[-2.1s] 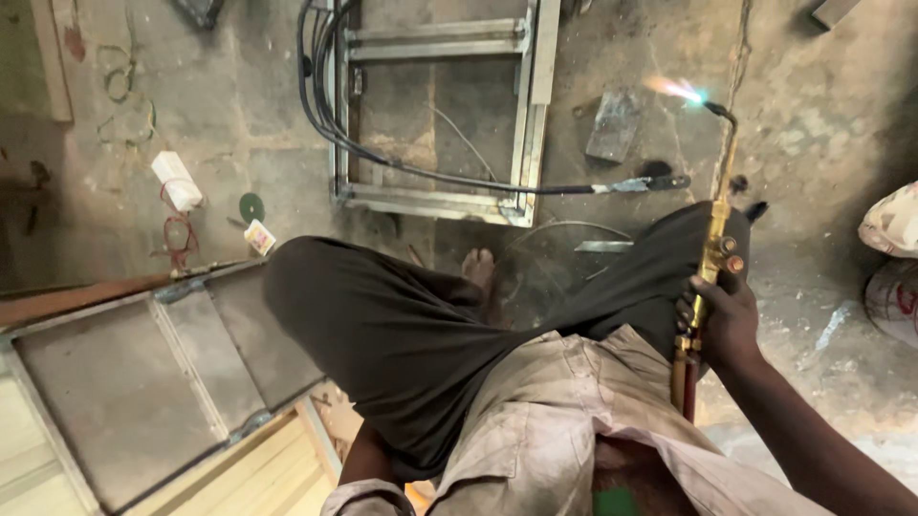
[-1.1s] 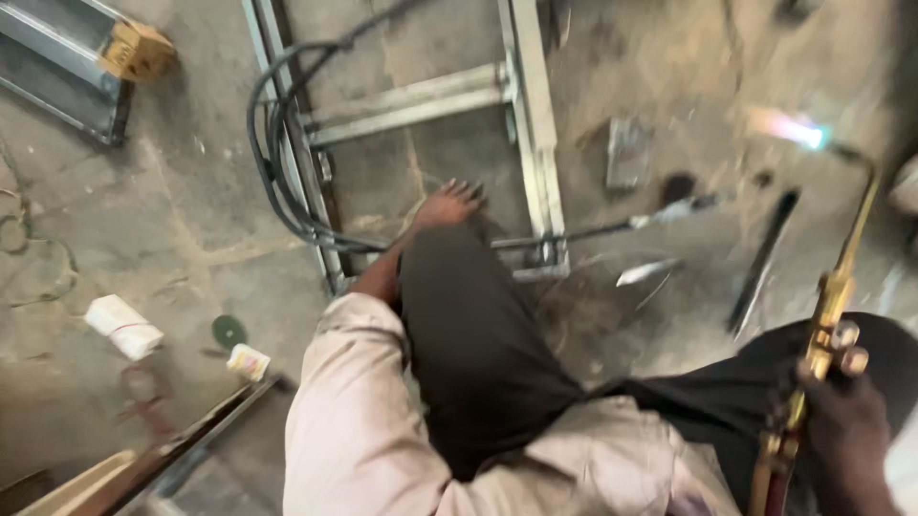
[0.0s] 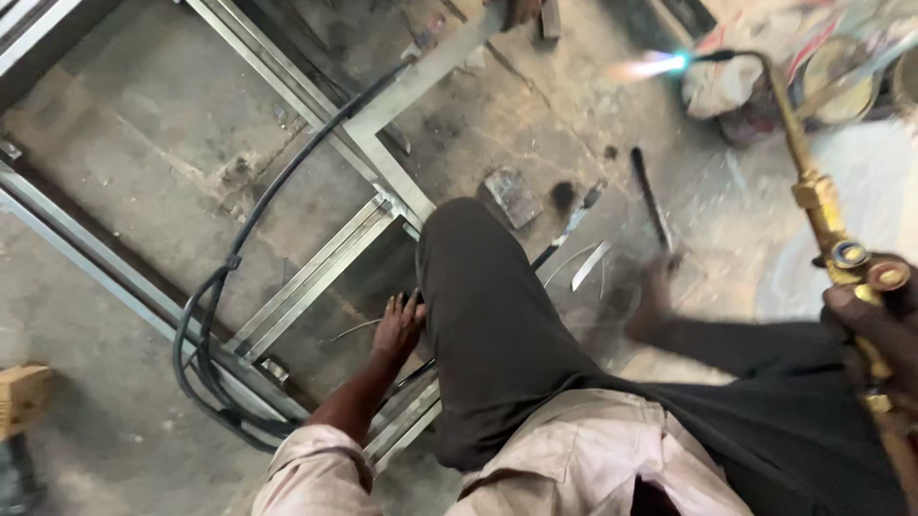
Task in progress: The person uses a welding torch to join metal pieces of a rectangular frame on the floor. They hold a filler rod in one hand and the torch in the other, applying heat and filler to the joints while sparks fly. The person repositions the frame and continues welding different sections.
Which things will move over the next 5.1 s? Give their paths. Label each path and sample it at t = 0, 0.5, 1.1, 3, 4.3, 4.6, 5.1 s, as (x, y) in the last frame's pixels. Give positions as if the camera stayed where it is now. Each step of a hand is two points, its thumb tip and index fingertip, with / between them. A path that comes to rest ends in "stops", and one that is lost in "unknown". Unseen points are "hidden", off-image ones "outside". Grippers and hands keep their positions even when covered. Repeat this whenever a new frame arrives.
brass welding torch: (832, 236) (705, 168) (694, 136) hidden (762, 171) (726, 161) (658, 167)
thin filler rod: (376, 321) (354, 333) (305, 341) hidden hidden hidden (402, 185)
left hand: (418, 317)/(419, 305) (415, 339)/(413, 327) (363, 295)/(363, 291) (388, 195)/(409, 177) (394, 201)/(410, 178) (396, 198)/(411, 174) (407, 171)/(409, 150)
right hand: (828, 304)/(822, 287) (729, 221)/(715, 217) (718, 184)/(697, 179) (742, 209)/(728, 198) (781, 235)/(773, 205) (750, 224)/(744, 193) (684, 216)/(683, 195)

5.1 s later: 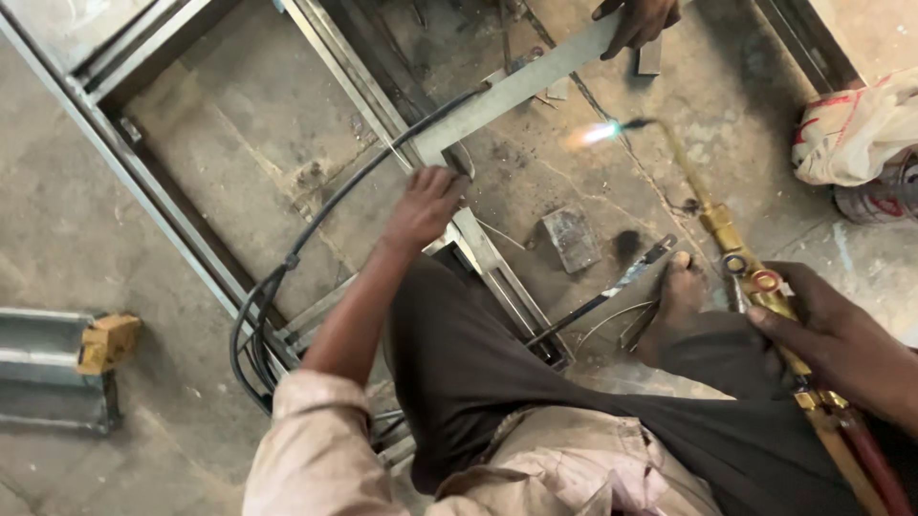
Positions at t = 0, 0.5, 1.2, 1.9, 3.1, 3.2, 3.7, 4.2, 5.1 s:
brass welding torch: (732, 251) (618, 200) (532, 179) (527, 160) stops
thin filler rod: (456, 209) (337, 71) (365, 39) (389, 41) stops
left hand: (459, 205)/(463, 186) (338, 52)/(346, 52) (375, 30)/(384, 32) (379, 37)/(388, 41) (416, 29)/(420, 34) stops
right hand: (751, 315)/(756, 286) (625, 237)/(622, 223) (534, 207)/(530, 206) (528, 192)/(523, 195) (528, 190)/(539, 172) stops

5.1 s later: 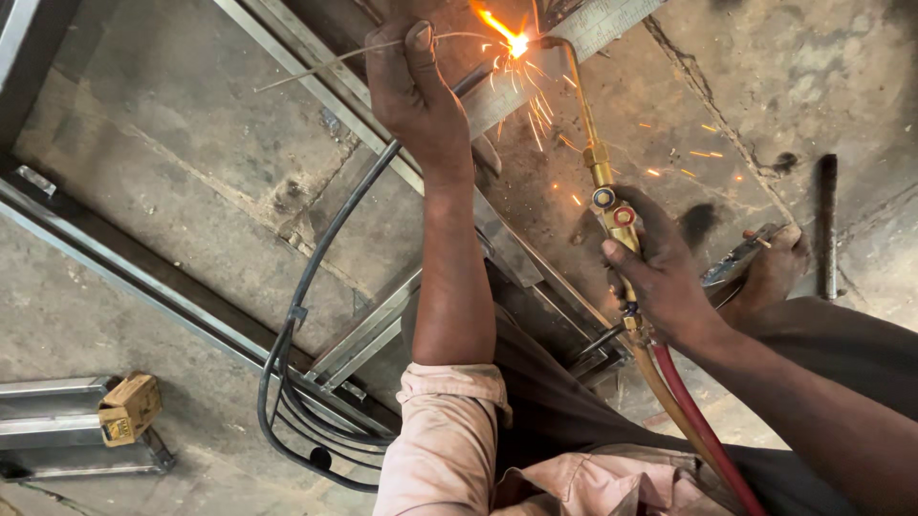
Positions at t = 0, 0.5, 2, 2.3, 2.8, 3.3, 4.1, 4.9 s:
thin filler rod: (373, 47) (369, 49) (377, 43) (375, 41) (374, 42) (385, 42) (381, 44) (402, 49)
left hand: (419, 27)/(422, 26) (416, 26)/(418, 19) (423, 27)/(422, 11) (419, 26)/(415, 9) (418, 25)/(412, 7) (427, 27)/(419, 9) (433, 34)/(421, 10) (449, 39)/(437, 20)

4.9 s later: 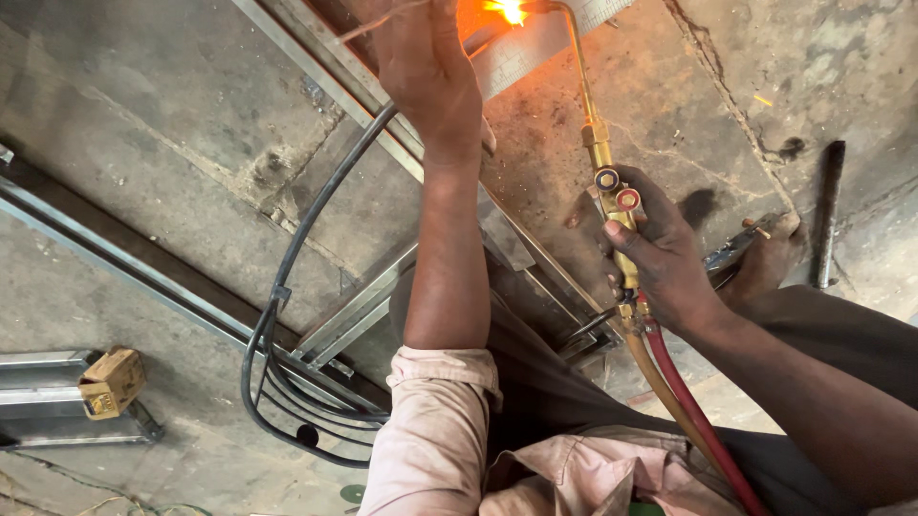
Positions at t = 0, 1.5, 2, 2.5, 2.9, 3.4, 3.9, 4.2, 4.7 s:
brass welding torch: (604, 169) outside outside outside outside outside outside outside outside
thin filler rod: (390, 14) (632, 222) (605, 205) stops
small flat metal strip: hidden outside outside (881, 468) (590, 219) (530, 75) (525, 71) (531, 59) (540, 69)
left hand: (442, 5)/outside (619, 250)/(658, 227) (684, 305)/(679, 286) (675, 339)/(675, 322) (463, 138)/(453, 116) (442, 26)/(431, 9) (438, 26)/(427, 12) (444, 25)/(432, 8) (453, 27)/(436, 11)
right hand: (607, 230)/(609, 176) outside outside outside outside outside outside outside outside

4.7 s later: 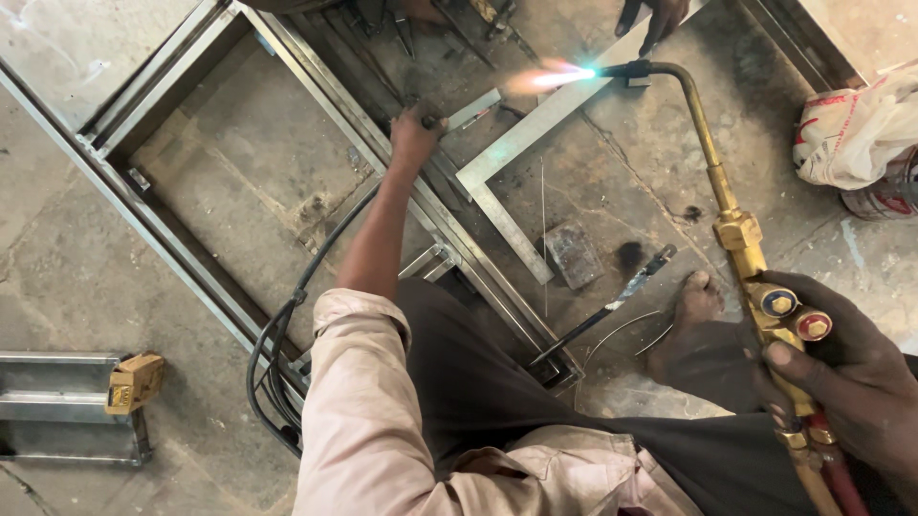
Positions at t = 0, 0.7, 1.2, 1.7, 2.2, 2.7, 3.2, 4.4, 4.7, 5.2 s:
brass welding torch: (747, 264) (743, 260) (741, 263) (739, 261) (738, 258) (740, 254) (740, 257) (725, 250) (726, 254) (735, 219)
left hand: (446, 122)/(436, 113) (456, 136)/(451, 113) (449, 134)/(447, 113) (457, 131)/(452, 114) (461, 131)/(456, 111) (461, 132)/(456, 111) (462, 136)/(457, 110) (540, 277)/(554, 275) (545, 281)/(545, 279) (548, 279)/(542, 277)
right hand: (777, 356)/(767, 291) (769, 348)/(763, 285) (765, 347)/(755, 282) (763, 345)/(756, 283) (763, 342)/(750, 281) (760, 340)/(749, 279) (764, 340)/(752, 282) (724, 316)/(736, 267) (739, 331)/(755, 283) (741, 291)/(751, 254)

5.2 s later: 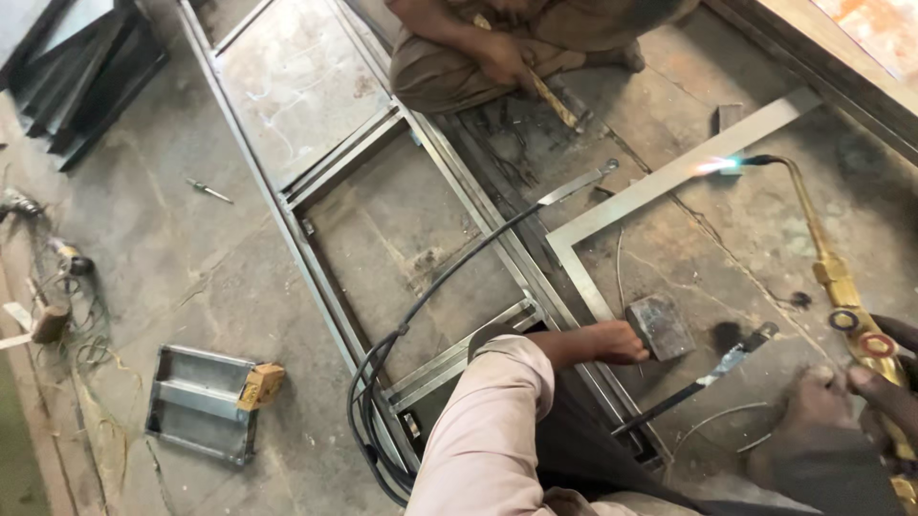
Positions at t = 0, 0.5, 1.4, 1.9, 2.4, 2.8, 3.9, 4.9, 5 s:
brass welding torch: (841, 294) (838, 302) (696, 228) (667, 237) (657, 239) (647, 236) stops
thin filler rod: (621, 294) (614, 281) (547, 225) (531, 177) (571, 165) (563, 166) (553, 169) stops
left hand: (636, 349)/(629, 347) (633, 329)/(632, 322) (540, 250)/(547, 256) (528, 219)/(533, 218) (521, 221)/(530, 221) (518, 220)/(525, 221) stops
right hand: (853, 370)/(866, 335) (853, 385)/(875, 366) (705, 258)/(719, 268) (668, 263)/(669, 272) (657, 265)/(656, 275) (645, 259)/(647, 273) stops

